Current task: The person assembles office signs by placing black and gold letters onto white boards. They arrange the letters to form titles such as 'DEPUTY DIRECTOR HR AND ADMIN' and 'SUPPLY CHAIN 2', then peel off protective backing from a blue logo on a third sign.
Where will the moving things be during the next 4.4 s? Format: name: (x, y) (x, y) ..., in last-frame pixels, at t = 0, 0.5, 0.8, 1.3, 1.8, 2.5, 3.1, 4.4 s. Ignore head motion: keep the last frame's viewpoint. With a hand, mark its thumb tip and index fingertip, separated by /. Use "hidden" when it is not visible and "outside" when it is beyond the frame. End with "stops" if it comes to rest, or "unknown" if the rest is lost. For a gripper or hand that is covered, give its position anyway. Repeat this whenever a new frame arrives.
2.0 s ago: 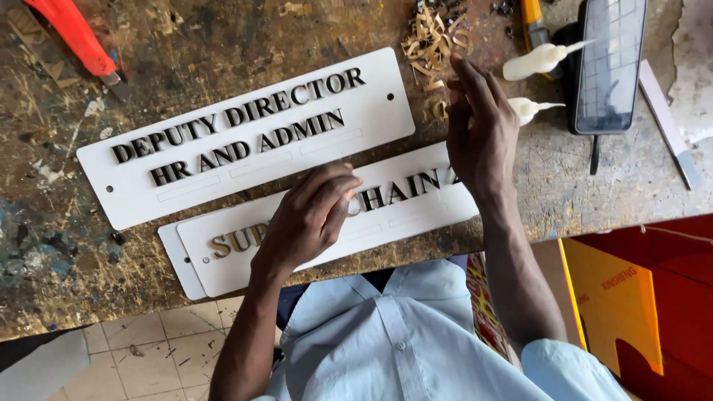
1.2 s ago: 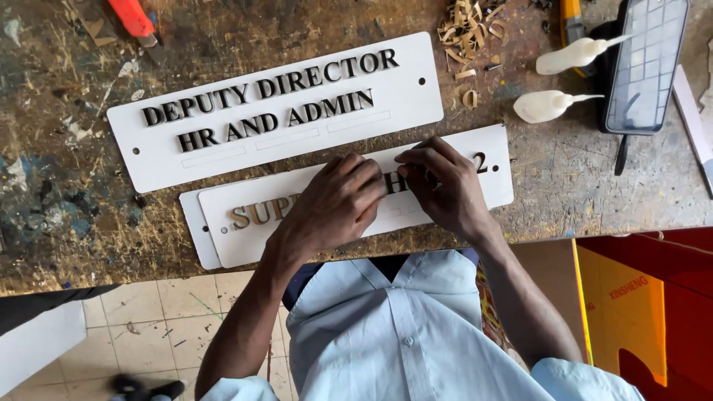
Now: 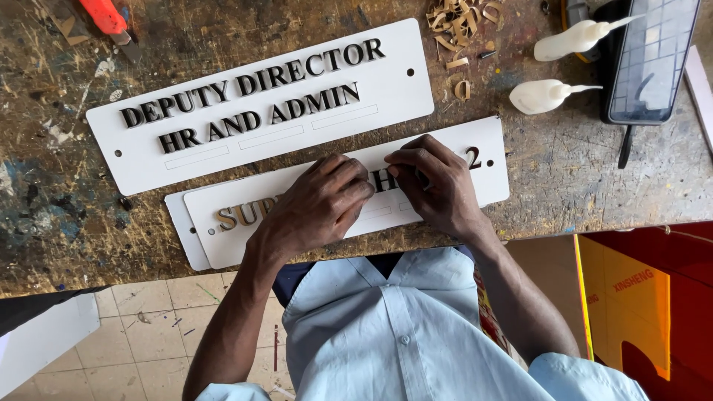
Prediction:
brown C-shaped backing paper: hidden hidden hidden hidden hidden (373, 175) (416, 153) hidden
left hand: (364, 198)/(371, 193) (367, 196)/(368, 195) (365, 194)/(372, 195) (363, 197)/(370, 198) (363, 198)/(368, 197) (363, 178)/(365, 187) (409, 168)/(411, 171) (320, 181)/(329, 176)
right hand: (393, 165)/(386, 163) (392, 164)/(386, 162) (393, 164)/(386, 162) (394, 164)/(387, 161) (396, 165)/(390, 164) (386, 173)/(377, 170) (416, 159)/(411, 147) (377, 166)/(366, 157)

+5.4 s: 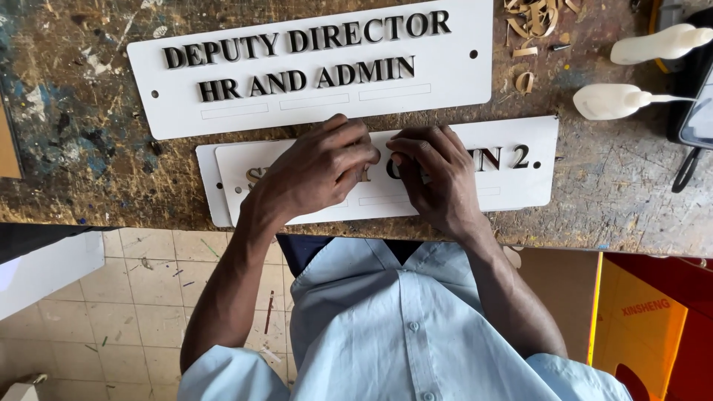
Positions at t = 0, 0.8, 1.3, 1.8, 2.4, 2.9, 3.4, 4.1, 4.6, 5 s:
brown Y-shaped backing paper: (364, 173) hidden hidden hidden (362, 171) (351, 150) (420, 145) hidden hidden hidden
left hand: (362, 163)/(371, 163) (367, 170)/(371, 170) (369, 169)/(376, 167) (366, 166)/(374, 159) (356, 162)/(367, 165) (342, 148)/(342, 156) (407, 152)/(425, 139) (325, 160)/(334, 155) (344, 183)/(344, 184) (343, 184)/(345, 183)
right hand: (397, 150)/(389, 145) (397, 148)/(387, 144) (396, 149)/(388, 146) (397, 148)/(387, 144) (398, 148)/(387, 143) (395, 150)/(386, 146) (421, 145)/(422, 132) (451, 113)/(437, 106) (393, 151)/(382, 143) (394, 152)/(383, 144)

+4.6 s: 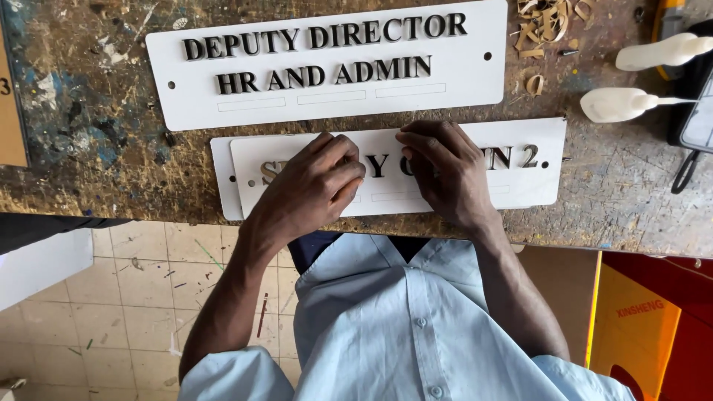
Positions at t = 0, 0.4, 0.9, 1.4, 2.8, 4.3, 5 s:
left hand: (358, 178)/(358, 179) (355, 180)/(358, 179) (357, 179)/(360, 177) (358, 180)/(364, 178) (357, 179)/(361, 179) (400, 139)/(414, 126) (317, 174)/(314, 172)
right hand: (408, 146)/(398, 139) (409, 147)/(399, 139) (407, 148)/(398, 141) (408, 147)/(399, 141) (409, 148)/(398, 140) (544, 89)/(570, 47) (362, 155)/(352, 155)

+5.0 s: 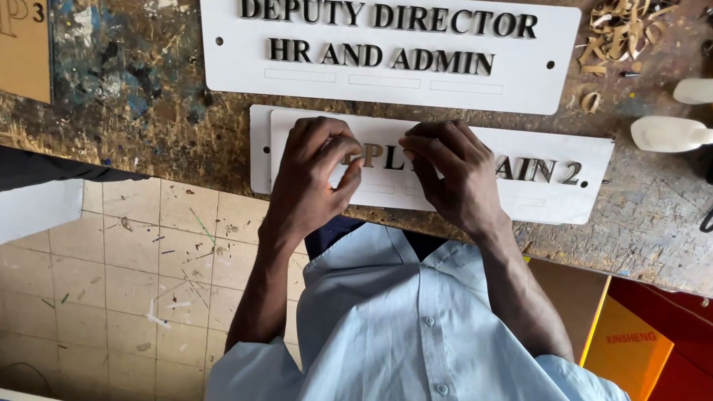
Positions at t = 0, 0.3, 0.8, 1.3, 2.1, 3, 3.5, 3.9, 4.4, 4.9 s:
brown P-shaped backing paper: (373, 155) (373, 155) (373, 155) (373, 155) (375, 154) (453, 127) hidden hidden hidden hidden
left hand: (358, 158)/(357, 155) (373, 172)/(363, 129) (374, 173)/(362, 127) (373, 171)/(365, 132) (374, 169)/(366, 133) (379, 170)/(375, 136) (385, 151)/(393, 137) (314, 152)/(330, 146) (355, 172)/(334, 114) (351, 169)/(337, 117)
right hand: (410, 146)/(400, 144) (377, 147)/(370, 151) (385, 148)/(372, 152) (379, 150)/(372, 154) (380, 149)/(372, 146) (470, 129)/(473, 124) (611, 110)/(659, 76) (397, 148)/(394, 141) (361, 145)/(357, 150) (363, 146)/(352, 151)

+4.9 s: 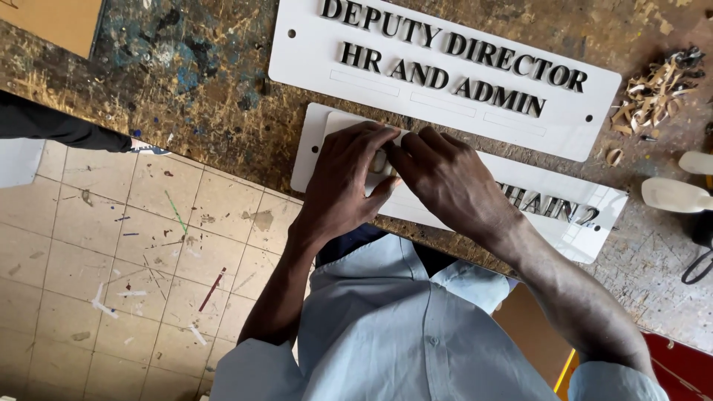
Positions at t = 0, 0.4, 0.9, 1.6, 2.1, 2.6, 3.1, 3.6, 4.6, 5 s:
left hand: (394, 181)/(398, 129) (396, 181)/(395, 127) (398, 181)/(396, 128) (471, 182)/(486, 152) (390, 171)/(405, 140) (375, 176)/(378, 137) (372, 178)/(369, 132) stops
right hand: (414, 161)/(403, 164) (405, 155)/(397, 154) (412, 153)/(408, 157) (648, 165)/(692, 141) (524, 153)/(532, 148) (402, 149)/(393, 157) (396, 153)/(377, 154) (395, 153)/(379, 151) (392, 150)/(371, 152) (391, 147)/(375, 151)

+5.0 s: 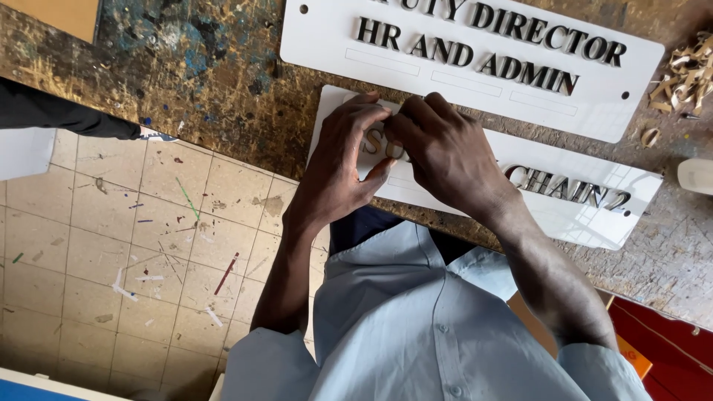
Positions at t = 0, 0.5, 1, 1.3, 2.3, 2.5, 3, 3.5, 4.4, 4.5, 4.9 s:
brown U-shaped backing paper: (394, 148) (454, 117) hidden hidden hidden hidden hidden hidden hidden hidden hidden
left hand: (392, 162)/(388, 113) (398, 164)/(404, 126) (449, 149)/(461, 125) (433, 139)/(437, 125) (367, 153)/(366, 117) (366, 152)/(364, 118) (368, 152)/(366, 117) (368, 154)/(368, 118) (368, 153)/(368, 119) (369, 153)/(369, 117) (377, 138)/(380, 100)
right hand: (410, 130)/(393, 136) (466, 112)/(466, 111) (667, 146)/(698, 125) (664, 148)/(672, 135) (384, 126)/(382, 133) (388, 130)/(385, 137) (381, 134)/(392, 138) (387, 127)/(389, 131) (386, 129)/(383, 132) (385, 118)/(387, 125) (394, 110)/(387, 104)

